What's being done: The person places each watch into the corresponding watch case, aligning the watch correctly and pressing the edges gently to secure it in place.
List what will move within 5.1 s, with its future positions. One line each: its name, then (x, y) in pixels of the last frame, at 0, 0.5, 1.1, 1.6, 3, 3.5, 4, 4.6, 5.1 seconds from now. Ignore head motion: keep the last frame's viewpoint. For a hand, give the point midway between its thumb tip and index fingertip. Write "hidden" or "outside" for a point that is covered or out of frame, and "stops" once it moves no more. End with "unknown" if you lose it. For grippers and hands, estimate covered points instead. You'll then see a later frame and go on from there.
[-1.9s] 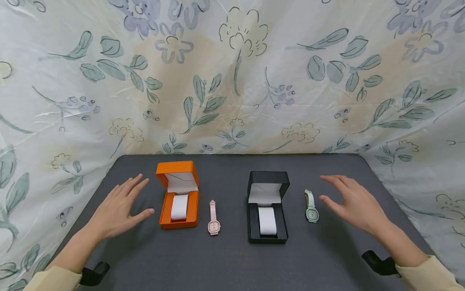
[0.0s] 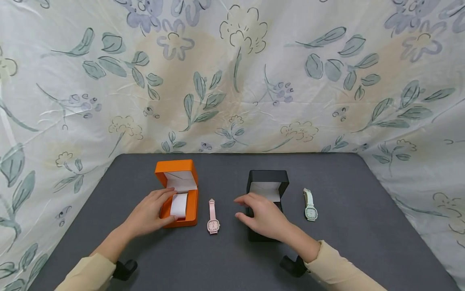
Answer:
pink wristwatch: (213, 225) (213, 225) (213, 225) (212, 224) (210, 225) (209, 223) (208, 219) (212, 215) (217, 209)
left hand: (177, 205) (181, 207) (182, 207) (182, 205) (183, 205) (181, 203) (179, 201) (179, 203) (189, 204)
right hand: (236, 210) (222, 216) (216, 223) (216, 224) (214, 227) (213, 224) (213, 220) (216, 216) (221, 209)

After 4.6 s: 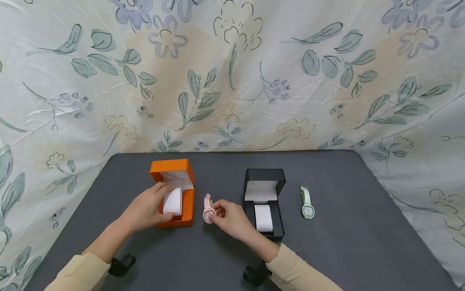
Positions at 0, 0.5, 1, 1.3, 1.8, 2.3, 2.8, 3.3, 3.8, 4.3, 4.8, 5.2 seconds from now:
white watch cushion: (173, 201) (183, 203) (194, 207) (202, 208) (216, 211) (226, 212) (231, 210) (233, 210) (231, 209) (230, 207) stops
pink wristwatch: (209, 214) (214, 208) (219, 205) (224, 204) (232, 201) (237, 202) (242, 203) (244, 205) (243, 204) (242, 202) stops
left hand: (175, 203) (185, 204) (198, 208) (205, 209) (221, 212) (231, 211) (236, 209) (241, 209) (239, 206) (235, 205) stops
right hand: (212, 215) (217, 209) (222, 205) (226, 202) (233, 199) (239, 201) (244, 202) (246, 203) (246, 206) (246, 210) stops

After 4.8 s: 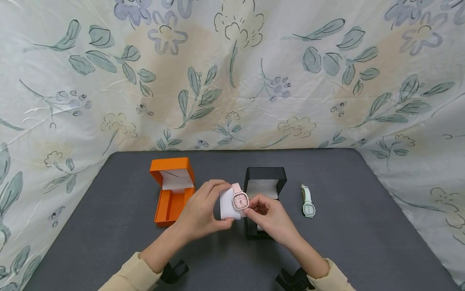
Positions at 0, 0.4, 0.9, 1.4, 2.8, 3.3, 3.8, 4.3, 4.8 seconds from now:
white watch cushion: (229, 205) (229, 204) (229, 203) (228, 206) (232, 211) (235, 211) (238, 210) (240, 210) (242, 210)
pink wristwatch: (240, 200) (241, 200) (239, 200) (237, 202) (243, 210) (245, 211) (247, 209) stops
left hand: (233, 203) (233, 203) (233, 202) (232, 204) (237, 212) stops

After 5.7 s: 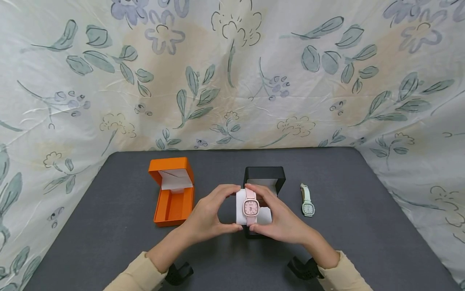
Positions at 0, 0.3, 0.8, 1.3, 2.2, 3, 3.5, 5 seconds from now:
white watch cushion: (245, 207) (246, 207) (245, 208) (246, 209) (246, 209) (243, 208) (238, 210) (199, 204)
pink wristwatch: (251, 208) (250, 208) (249, 209) (249, 210) (248, 210) (244, 208) (240, 210) (199, 202)
left hand: (242, 209) (242, 209) (242, 209) (243, 210) (243, 210) (239, 209) (235, 212) (195, 206)
right hand: (249, 206) (249, 206) (248, 207) (247, 208) (246, 207) (250, 208) (244, 212) (204, 205)

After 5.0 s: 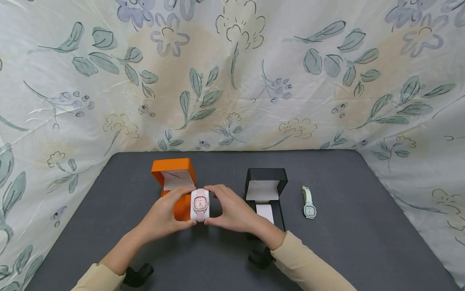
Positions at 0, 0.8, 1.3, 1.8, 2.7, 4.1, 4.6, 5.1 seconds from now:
white watch cushion: (200, 205) (180, 202) (175, 202) (174, 202) (175, 204) (175, 204) stops
pink wristwatch: (201, 203) (180, 199) (174, 198) (173, 198) (174, 198) (174, 200) (174, 204) (174, 204)
left hand: (196, 207) (177, 202) (172, 202) (171, 203) (173, 203) (174, 203) (168, 200) (152, 183)
right hand: (205, 206) (186, 200) (179, 201) (178, 202) (181, 203) (180, 202) (189, 195) (196, 176)

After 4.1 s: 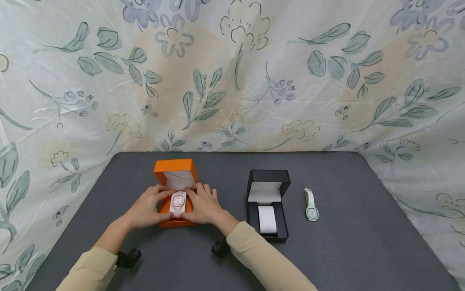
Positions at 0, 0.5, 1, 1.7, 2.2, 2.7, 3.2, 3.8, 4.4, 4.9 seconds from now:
orange watch box: (178, 189) (178, 189) (178, 189) (178, 189) (177, 192) (178, 192) (178, 193) (177, 196) (177, 200) (176, 203)
left hand: (176, 204) (170, 201) (155, 183) (154, 161) (160, 164) (160, 169) (161, 173) (160, 181) (160, 196) (161, 205)
right hand: (183, 203) (192, 196) (198, 176) (193, 163) (190, 166) (190, 169) (189, 174) (188, 182) (186, 195) (187, 204)

